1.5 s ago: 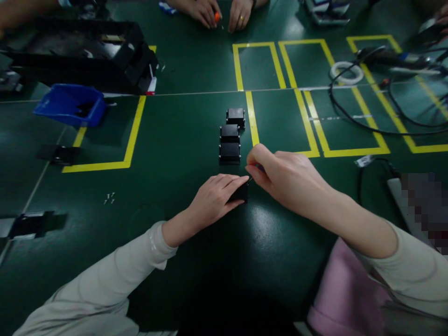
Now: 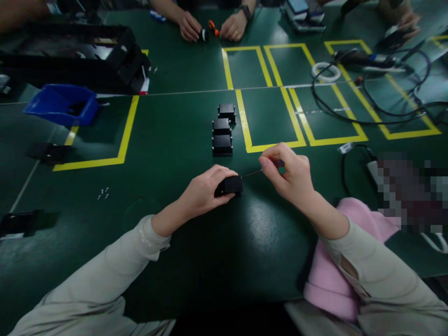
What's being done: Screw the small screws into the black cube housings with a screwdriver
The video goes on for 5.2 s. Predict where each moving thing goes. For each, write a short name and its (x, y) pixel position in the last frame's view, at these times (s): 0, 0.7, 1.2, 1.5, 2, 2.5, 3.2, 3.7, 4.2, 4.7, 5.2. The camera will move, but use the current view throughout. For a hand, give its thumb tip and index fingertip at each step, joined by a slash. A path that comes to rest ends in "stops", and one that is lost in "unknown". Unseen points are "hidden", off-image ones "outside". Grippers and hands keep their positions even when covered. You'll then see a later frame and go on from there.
small screwdriver with purple handle: (264, 169) (266, 164) (264, 159) stops
black cube housing: (230, 186) (229, 180) (227, 173) stops
left hand: (232, 194)/(237, 178) (232, 188)/(239, 176) (232, 182)/(235, 169) stops
right hand: (261, 160)/(261, 164) (264, 153)/(266, 159) (266, 150)/(267, 156) (267, 148)/(267, 153) (268, 148)/(268, 154) (268, 146)/(267, 152) (268, 146)/(268, 147) (268, 146)/(268, 150) (267, 146)/(269, 155) (267, 146)/(269, 149) (269, 147)/(269, 149)

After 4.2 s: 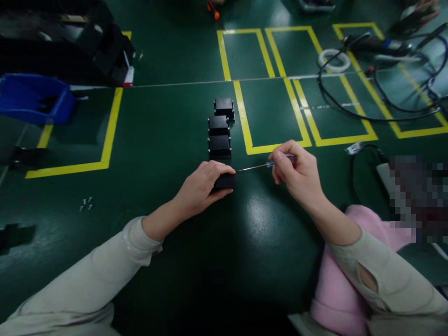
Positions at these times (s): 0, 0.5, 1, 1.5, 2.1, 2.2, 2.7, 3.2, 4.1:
right hand: (272, 152)/(274, 161) (272, 152)/(274, 154) (274, 153)/(274, 154) (272, 155)/(273, 156) (270, 158)/(273, 159) stops

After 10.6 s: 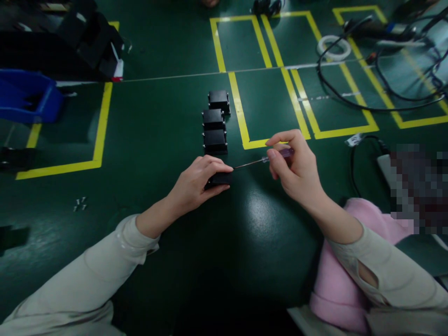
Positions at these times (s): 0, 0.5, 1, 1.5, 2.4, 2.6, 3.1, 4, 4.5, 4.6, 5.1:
right hand: (266, 153)/(268, 149) (267, 151)/(267, 149) (266, 152)/(268, 154) (267, 152)/(268, 155) (266, 153)/(267, 153) (267, 152)/(267, 154) (267, 153)/(266, 150) (268, 150)/(268, 158) (269, 150)/(266, 149) (268, 150)/(267, 155) (267, 150)/(268, 157)

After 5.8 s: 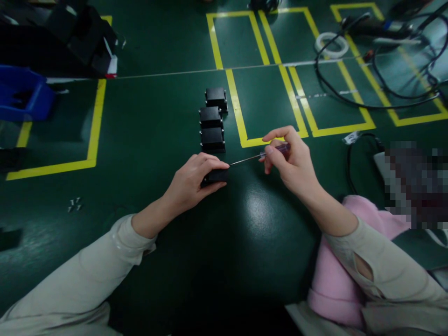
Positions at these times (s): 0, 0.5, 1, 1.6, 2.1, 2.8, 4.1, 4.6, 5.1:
right hand: (263, 147)/(265, 144) (268, 141)/(267, 149) (265, 143)/(268, 150) (266, 144)/(267, 150) (266, 143)/(267, 152) (264, 144)/(268, 152) (265, 145)/(266, 150) (262, 147)/(265, 155) (265, 146)/(265, 148)

